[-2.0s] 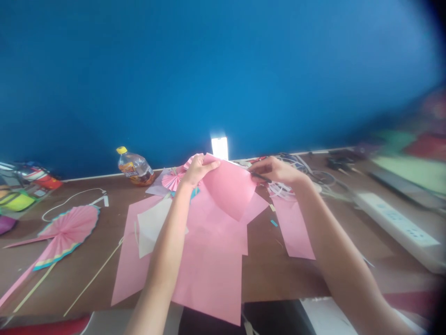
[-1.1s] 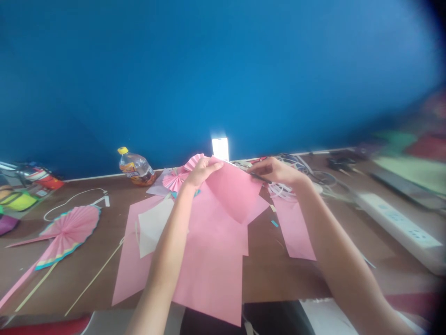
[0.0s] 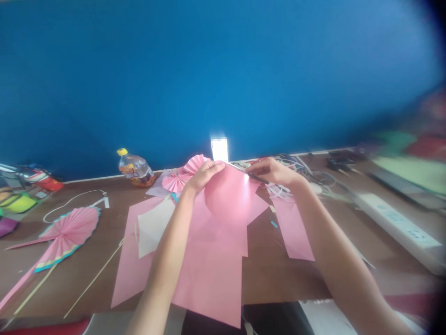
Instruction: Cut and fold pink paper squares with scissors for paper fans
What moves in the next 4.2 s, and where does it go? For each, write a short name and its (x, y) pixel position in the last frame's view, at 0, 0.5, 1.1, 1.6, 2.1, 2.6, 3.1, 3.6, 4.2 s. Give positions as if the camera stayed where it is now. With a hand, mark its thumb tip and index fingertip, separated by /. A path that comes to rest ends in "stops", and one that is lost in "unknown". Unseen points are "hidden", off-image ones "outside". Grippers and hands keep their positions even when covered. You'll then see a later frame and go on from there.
pink paper square: (229, 194) (228, 194) (229, 196) (225, 187) (221, 180) (216, 173) (225, 175) (228, 186) (234, 198)
black-handled scissors: (248, 173) (247, 173) (248, 176) (255, 168) (252, 176) (251, 176) (251, 190) hidden hidden
left hand: (225, 166)/(228, 172) (228, 167)/(230, 174) (229, 170)/(232, 176) (222, 168)/(216, 171) unknown
right hand: (257, 181)/(244, 176) (257, 180)/(243, 176) (255, 181)/(242, 176) (255, 174)/(250, 173) (255, 183)/(254, 182) (254, 184)/(253, 176) (261, 183)/(257, 182) (243, 169)/(240, 173) (241, 179)/(242, 183)

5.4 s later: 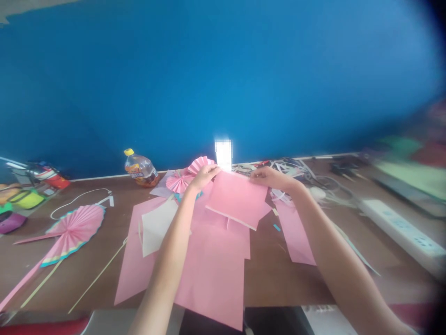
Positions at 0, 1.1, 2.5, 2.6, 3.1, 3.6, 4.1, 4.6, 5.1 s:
pink paper square: (238, 198) (239, 203) (238, 205) (238, 205) (233, 196) (226, 194) (224, 195) (230, 202) (234, 207)
white tape backing strip: hidden hidden hidden hidden (243, 167) (258, 166) (273, 165) hidden hidden
left hand: (222, 169)/(220, 176) (239, 176)/(240, 178) (237, 178)/(238, 180) (236, 177)/(237, 180) (221, 171)/(219, 176) (214, 173)/(213, 176) (213, 176)/(213, 178) (217, 189)/(222, 181) (222, 191)/(222, 191)
right hand: (250, 181)/(253, 185) (239, 173)/(237, 175) (241, 174)/(240, 177) (241, 173)/(240, 176) (259, 166)/(258, 167) unknown

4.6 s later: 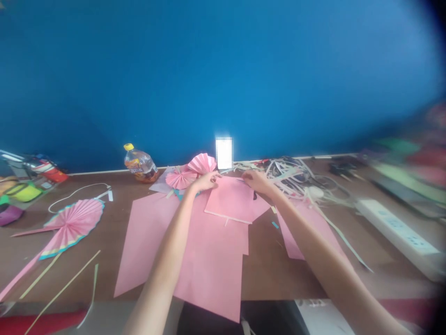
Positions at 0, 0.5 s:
left hand: (217, 186)/(222, 178) (222, 188)/(222, 188)
right hand: (247, 181)/(242, 180) (233, 170)/(233, 162)

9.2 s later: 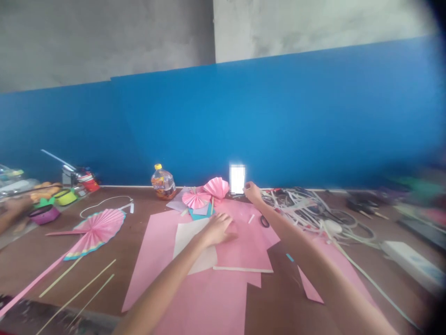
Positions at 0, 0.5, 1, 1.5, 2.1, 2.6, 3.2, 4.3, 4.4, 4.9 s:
left hand: (239, 238)/(235, 224) (247, 233)/(240, 223) (239, 218)/(240, 218) (239, 220)/(242, 213) (238, 220)/(243, 216) (238, 220)/(242, 215) (239, 220)/(243, 215) (228, 208)/(234, 205) (225, 206)/(231, 202) (219, 203)/(229, 191)
right hand: (244, 188)/(245, 185) (244, 181)/(244, 180) (245, 171)/(245, 179) (244, 178)/(245, 182) (243, 174)/(244, 181) (243, 174)/(245, 182) (246, 180)/(248, 185) (247, 187)/(240, 174) (246, 187)/(239, 175) (242, 188)/(233, 175)

